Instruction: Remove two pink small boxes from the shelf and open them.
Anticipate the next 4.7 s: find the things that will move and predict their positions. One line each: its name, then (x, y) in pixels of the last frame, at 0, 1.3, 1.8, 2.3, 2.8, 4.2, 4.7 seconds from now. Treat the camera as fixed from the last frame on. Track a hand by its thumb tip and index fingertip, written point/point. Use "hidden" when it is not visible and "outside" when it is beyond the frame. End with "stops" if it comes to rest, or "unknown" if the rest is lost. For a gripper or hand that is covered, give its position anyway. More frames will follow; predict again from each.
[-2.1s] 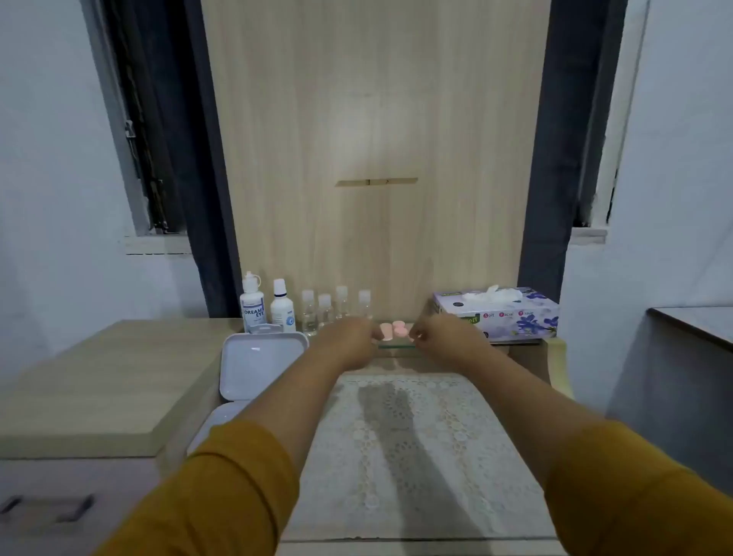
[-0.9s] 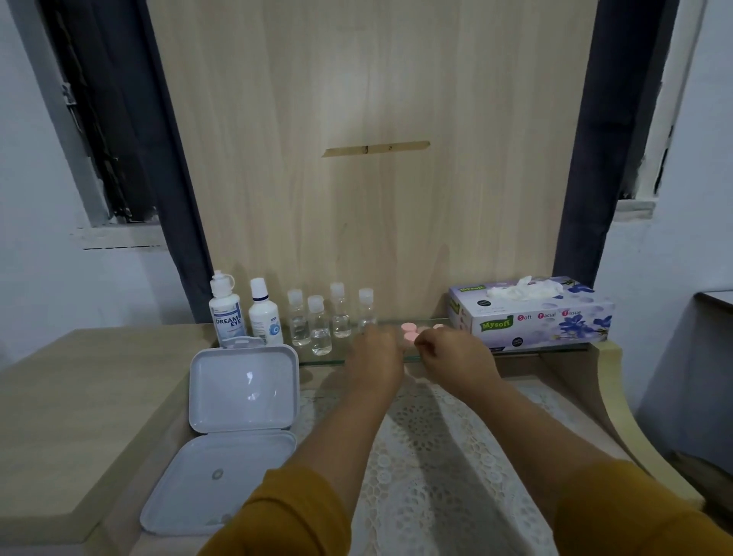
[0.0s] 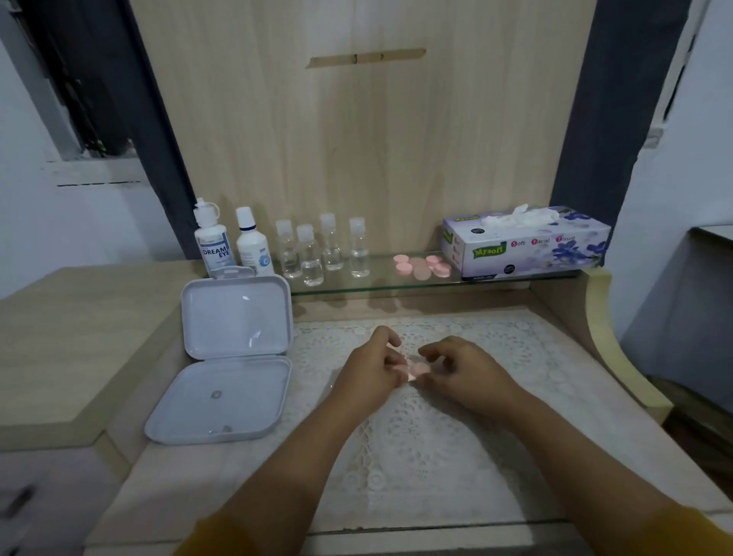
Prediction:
pink lens case cap: (403, 367) (398, 373) (399, 371) (400, 370) (400, 353) stops
left hand: (405, 370)/(400, 347) (400, 373)/(406, 354) (403, 382)/(400, 354) (404, 381)/(404, 365) (406, 350)/(403, 344) (405, 376)/(402, 364) (405, 377)/(402, 363)
right hand: (415, 373)/(414, 349) (414, 373)/(409, 362) (416, 373)/(409, 361) (416, 374)/(409, 360) (416, 372)/(410, 360) (406, 376)/(417, 347) (409, 376)/(419, 363)

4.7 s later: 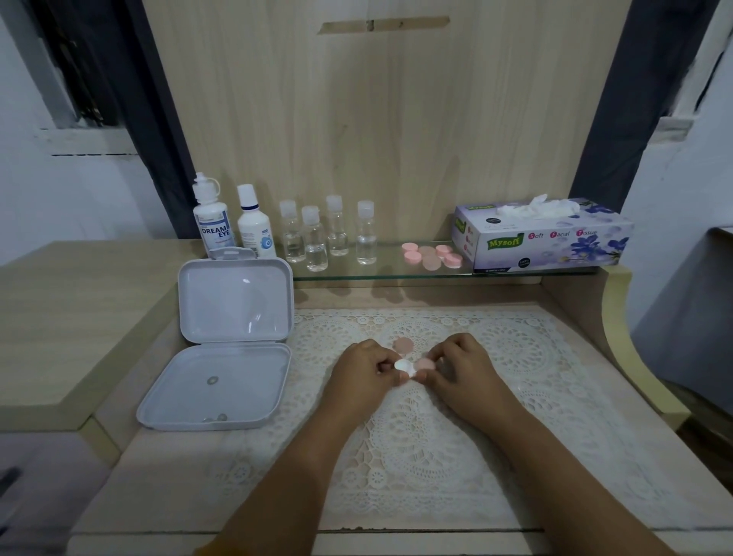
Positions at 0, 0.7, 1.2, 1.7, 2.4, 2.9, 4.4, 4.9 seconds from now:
white contact lens case base: (411, 369) (411, 369) (414, 368) (411, 367) (287, 332) (266, 345) (403, 369) (405, 371)
pink lens case cap: (425, 366) (426, 362) (422, 344) stops
left hand: (410, 370)/(407, 356) (409, 371)/(406, 355) (409, 371)/(406, 356) (404, 370)/(401, 354) (280, 336)/(279, 325) (232, 359)/(255, 345) (395, 368)/(387, 352) (395, 351)/(381, 336)
right hand: (414, 369)/(424, 356) (423, 361)/(420, 352) (431, 343)/(420, 339) (452, 339)/(442, 334) (398, 351)/(386, 348) (398, 355)/(388, 355) (451, 344)/(439, 344) (453, 341)/(440, 342)

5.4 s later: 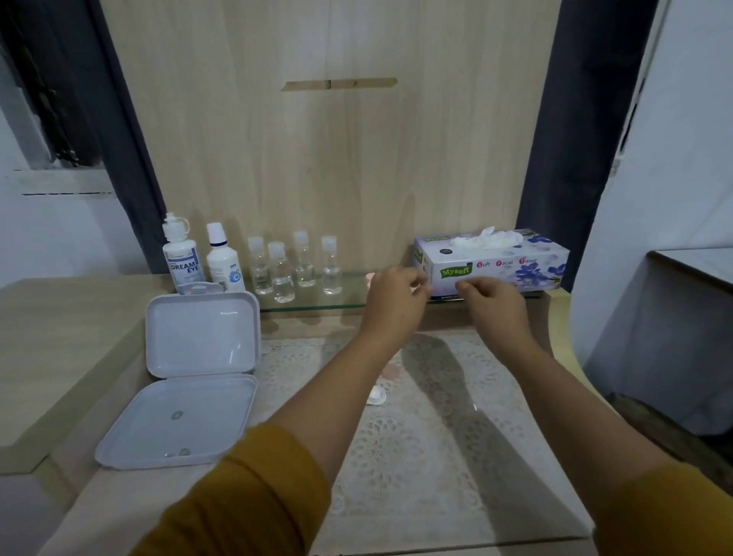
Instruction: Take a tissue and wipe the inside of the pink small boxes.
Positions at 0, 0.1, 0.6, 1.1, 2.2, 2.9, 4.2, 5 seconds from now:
white tissue: (488, 238) (488, 238) (472, 241) (496, 217) (397, 332) (360, 390) hidden (356, 395)
left hand: (425, 285)/(427, 286) (437, 267)/(438, 267) (471, 245)/(461, 252) (471, 243)/(463, 250) (397, 329)/(400, 329) (352, 392)/(357, 387) (351, 381)/(356, 379) (340, 394)/(357, 385)
right hand: (463, 281)/(453, 285) (474, 265)/(466, 264) (489, 237)/(483, 242) (528, 209)/(527, 202) (417, 325)/(415, 314) (375, 394)/(375, 378) (374, 388)/(374, 378) (370, 390)/(374, 376)

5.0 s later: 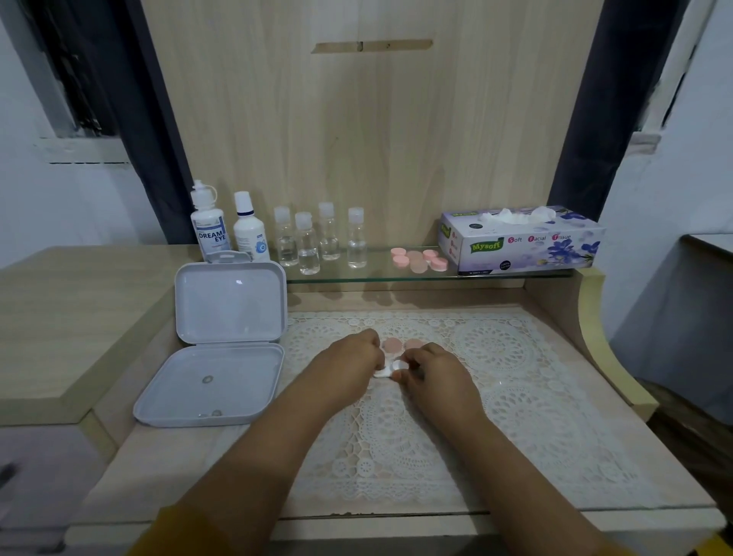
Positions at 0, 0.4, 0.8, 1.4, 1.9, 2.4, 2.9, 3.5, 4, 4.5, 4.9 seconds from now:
white tissue: (380, 368) (387, 365) (380, 359) (355, 383) (365, 372) (374, 362) (389, 354) (377, 366) (385, 369) (392, 380) (396, 375)
left hand: (365, 366)/(381, 358) (371, 358)/(375, 354) (365, 347)/(377, 337) (372, 348)/(379, 350) (365, 357)/(375, 354) (381, 360)/(381, 356) (375, 360)/(386, 351) (385, 361)/(391, 361) (368, 355)/(389, 354) (374, 372)/(392, 362) (380, 368)/(394, 359)
right hand: (395, 363)/(398, 350) (398, 362)/(401, 354) (397, 363)/(401, 353) (396, 361)/(400, 351) (397, 360)/(401, 356) (398, 359)/(399, 355) (400, 364)/(397, 345) (401, 362)/(389, 353) (400, 384)/(403, 384) (403, 367)/(395, 357) (410, 358)/(398, 348)

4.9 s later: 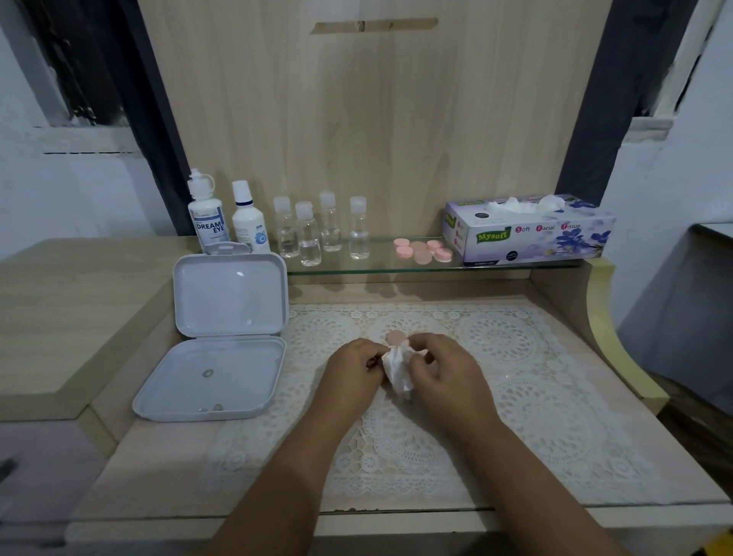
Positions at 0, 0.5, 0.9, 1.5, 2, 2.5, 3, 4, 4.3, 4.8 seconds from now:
white tissue: (400, 368) (416, 365) (400, 358) (425, 343) (424, 345) (423, 346) (406, 367) (404, 367) (403, 358) (407, 361)
right hand: (414, 351)/(402, 341) (449, 338)/(448, 347) (397, 366)/(403, 366) (429, 341)/(420, 347) (398, 354)/(404, 348) (428, 333)/(426, 353) (414, 348)/(417, 350) (413, 352)/(416, 343) (415, 349)/(421, 348) (419, 355)/(412, 357)

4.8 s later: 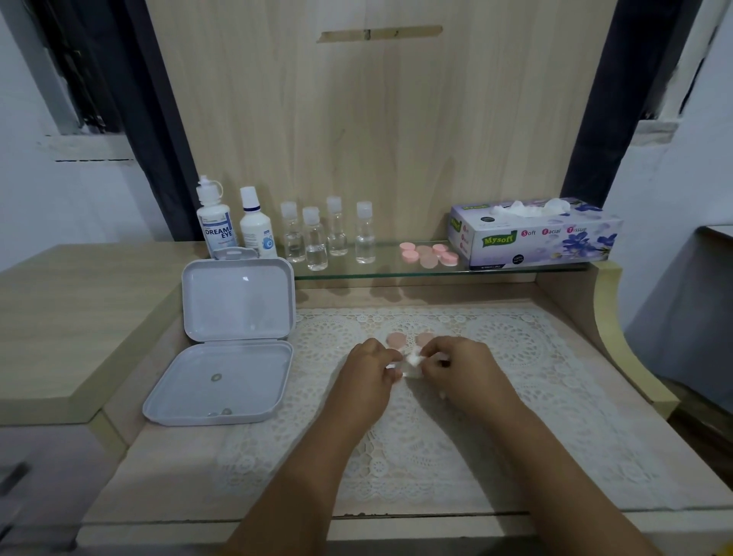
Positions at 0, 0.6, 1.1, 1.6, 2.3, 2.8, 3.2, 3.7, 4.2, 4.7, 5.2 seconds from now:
white contact lens case base: (401, 368) (401, 368) (402, 368) (400, 368) (417, 351) (415, 355) (413, 355) (417, 348) (414, 358) (415, 350) (419, 354)
white tissue: (415, 365) (414, 365) (411, 365) (408, 362) (435, 357) (432, 364) (430, 369) (413, 366) (408, 368) (368, 332) (404, 351)
left hand: (399, 360)/(403, 343) (400, 363)/(405, 346) (398, 364)/(405, 347) (398, 362)/(404, 346) (403, 354)/(416, 335) (401, 359)/(414, 340) (409, 361)/(415, 332) (402, 358)/(404, 332) (404, 355)/(403, 343) (372, 333)/(365, 316) (395, 346)/(400, 333)
right hand: (426, 359)/(419, 361) (408, 363)/(412, 358) (418, 358)/(417, 361) (406, 376)/(413, 378) (439, 339)/(422, 346) (429, 345)/(415, 358) (425, 347)/(405, 357) (430, 343)/(412, 344) (419, 351)/(408, 362) (425, 348)/(412, 350) (421, 351)/(411, 358)

